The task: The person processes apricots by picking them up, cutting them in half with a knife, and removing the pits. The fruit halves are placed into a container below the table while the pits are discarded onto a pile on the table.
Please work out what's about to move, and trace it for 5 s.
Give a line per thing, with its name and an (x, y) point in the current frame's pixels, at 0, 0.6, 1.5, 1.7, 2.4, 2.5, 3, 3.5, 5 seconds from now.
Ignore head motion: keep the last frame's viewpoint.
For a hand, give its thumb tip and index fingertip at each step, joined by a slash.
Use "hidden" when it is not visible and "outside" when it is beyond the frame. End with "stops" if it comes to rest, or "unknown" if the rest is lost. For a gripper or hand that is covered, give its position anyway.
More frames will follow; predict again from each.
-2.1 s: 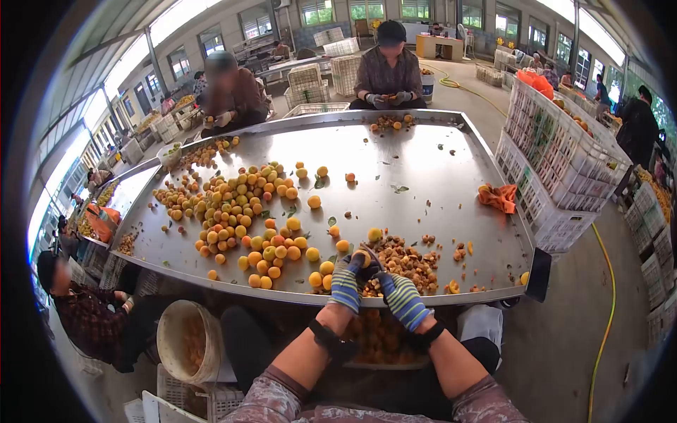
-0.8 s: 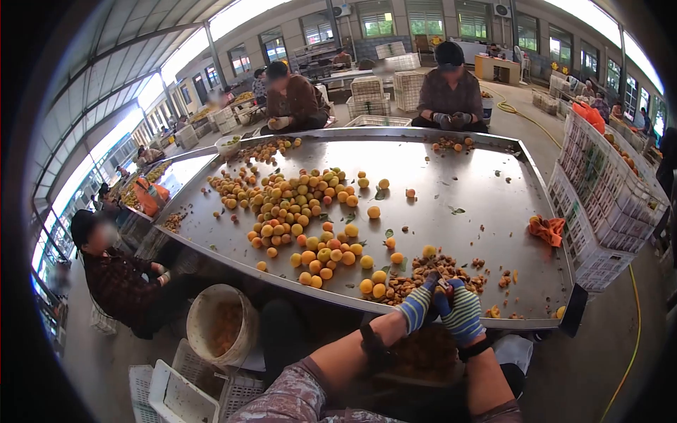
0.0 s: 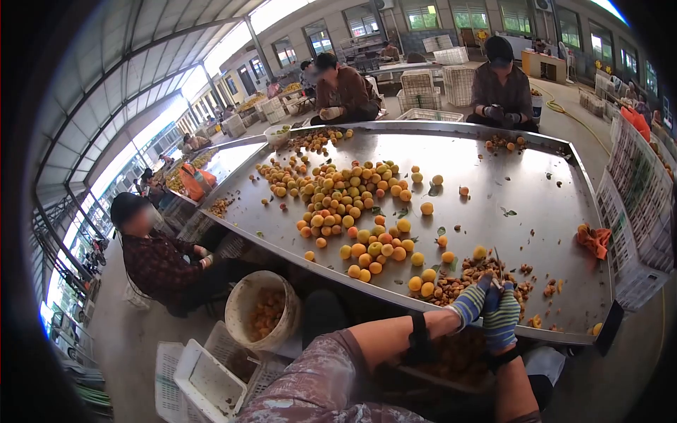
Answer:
curved knife with red handle: (500, 273) (524, 264) (489, 284) (479, 290) (547, 282) (544, 281) (537, 282) (535, 289) (509, 282)
apricot: (494, 286) (494, 284) (473, 303) (471, 308) (485, 332) (483, 331) (487, 330) (482, 327) hidden
left hand: (491, 275)/(498, 290) (477, 264)/(489, 283) (461, 302)/(466, 304) (468, 304)/(473, 301) (487, 310)/(498, 322) (486, 310)/(495, 322) (493, 309)/(498, 319) (485, 303)/(500, 310) (445, 285)/(443, 277)
right hand: (496, 285)/(497, 291) (531, 267)/(513, 286) (486, 296)/(480, 302) (477, 301)/(477, 301) (529, 282)/(522, 298) (528, 285)/(516, 298) (521, 283)/(516, 300) (522, 284)/(519, 301) (505, 286)/(510, 288)

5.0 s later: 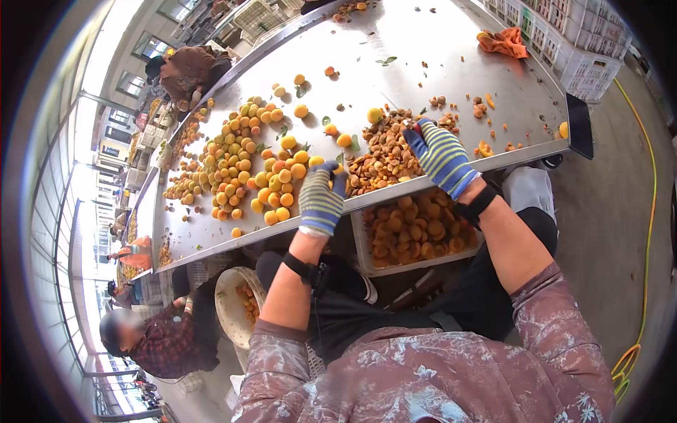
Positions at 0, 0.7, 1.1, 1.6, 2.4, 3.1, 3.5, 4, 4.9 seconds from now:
curved knife with red handle: (410, 126) (387, 125) (376, 145) (377, 153) (377, 151) (385, 158) (386, 160) (376, 154) (382, 157)
apricot: (335, 169) (340, 161) (373, 170) (375, 174) (369, 157) stops
left hand: (342, 173)/(336, 166) (326, 158)/(343, 145) (355, 158)/(376, 155) (358, 154)/(375, 159) (346, 141)/(369, 145) (368, 148)/(374, 140) (351, 143)/(381, 140) (343, 143)/(376, 144) (370, 145)/(373, 146)
right hand: (407, 133)/(418, 132) (395, 135)/(394, 144) (385, 157)/(389, 165) (384, 167)/(392, 173) (387, 161)/(390, 176) (389, 168)/(403, 174) (386, 168)/(396, 168) (385, 167)/(397, 168) (385, 169)/(392, 168)

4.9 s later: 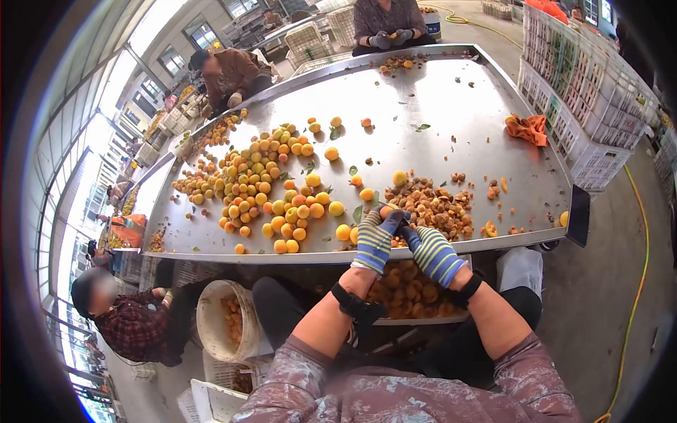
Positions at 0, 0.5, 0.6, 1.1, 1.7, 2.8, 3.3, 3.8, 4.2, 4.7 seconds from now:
curved knife with red handle: (403, 221) (395, 222) (392, 222) (416, 208) (421, 228) (408, 216) (456, 187) (490, 187) (475, 189) (482, 189)
apricot: (389, 214) (382, 214) (377, 213) (408, 223) (417, 233) (390, 224) (404, 238) (436, 257) stops
left hand: (397, 208)/(397, 209) (386, 211)/(388, 207) (373, 207)/(382, 204) (409, 216)/(414, 216) (419, 220)/(424, 227) (381, 220)/(393, 214) (378, 217)/(404, 224) (425, 227)/(443, 242) (428, 232)/(438, 242) (424, 228)/(445, 246)
right hand: (404, 232)/(409, 233) (396, 233)/(401, 247) (398, 236)/(406, 241) (411, 219)/(416, 212) (410, 232)/(424, 225) (410, 224)/(415, 217) (438, 197)/(438, 215) (465, 189)/(465, 218) (452, 194)/(446, 210) (460, 193)/(467, 217)

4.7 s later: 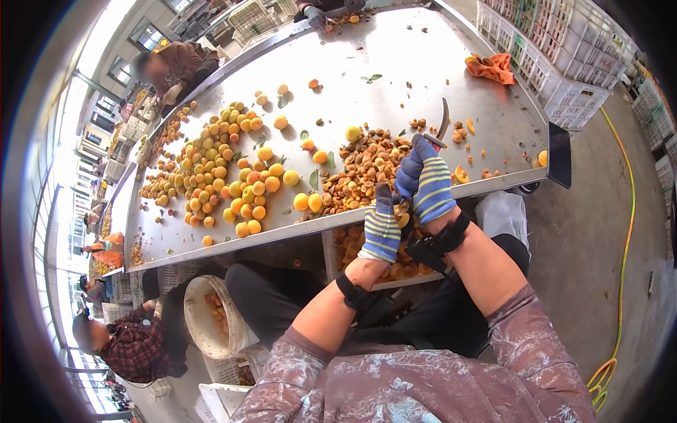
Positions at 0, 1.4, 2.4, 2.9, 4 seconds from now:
curved knife with red handle: (441, 130) (344, 192) (381, 171) (385, 159) (345, 166)
apricot: (401, 215) (371, 204) (368, 214) hidden hidden
apricot: (300, 202) (300, 202) (300, 202) (300, 202) (326, 188)
left hand: (379, 183)/(408, 200) (366, 180)/(375, 189) (354, 196)/(372, 199) (347, 236)/(360, 236) (315, 187)/(325, 175)
right hand: (416, 138)/(428, 164) (365, 201)/(369, 186) (369, 179)/(381, 165) (383, 168)/(392, 163) (356, 181)/(355, 192)

